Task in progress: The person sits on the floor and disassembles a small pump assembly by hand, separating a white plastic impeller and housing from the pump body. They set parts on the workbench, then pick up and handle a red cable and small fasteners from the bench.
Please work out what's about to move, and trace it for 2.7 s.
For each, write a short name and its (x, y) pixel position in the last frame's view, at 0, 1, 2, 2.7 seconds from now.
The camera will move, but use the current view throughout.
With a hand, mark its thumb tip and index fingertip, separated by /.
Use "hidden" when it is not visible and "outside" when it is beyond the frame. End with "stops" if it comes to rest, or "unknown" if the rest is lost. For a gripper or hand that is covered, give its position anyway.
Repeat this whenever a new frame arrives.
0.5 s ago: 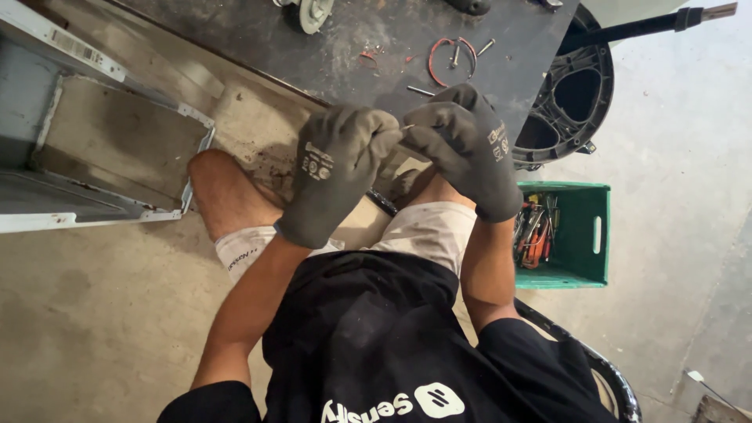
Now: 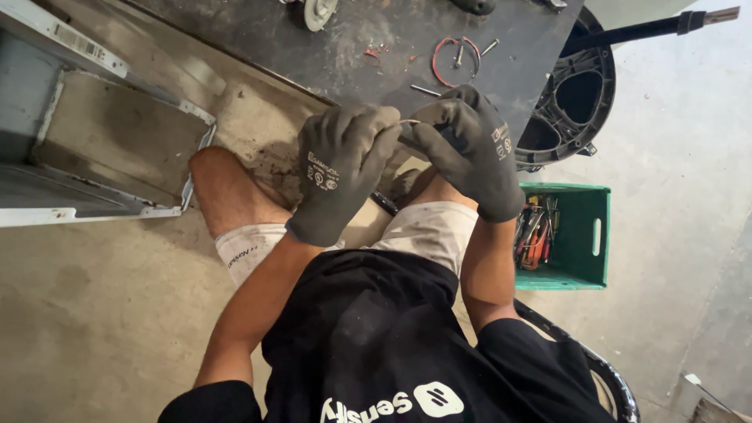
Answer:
short thin wire: (409, 121) (410, 136) (409, 130) (414, 137)
left hand: (404, 131)/(394, 114) (402, 126)/(408, 121) (404, 145)/(399, 127) (406, 132)/(409, 132)
right hand: (412, 130)/(419, 120) (409, 154)/(414, 138) (413, 141)/(418, 135) (417, 145)/(417, 140)

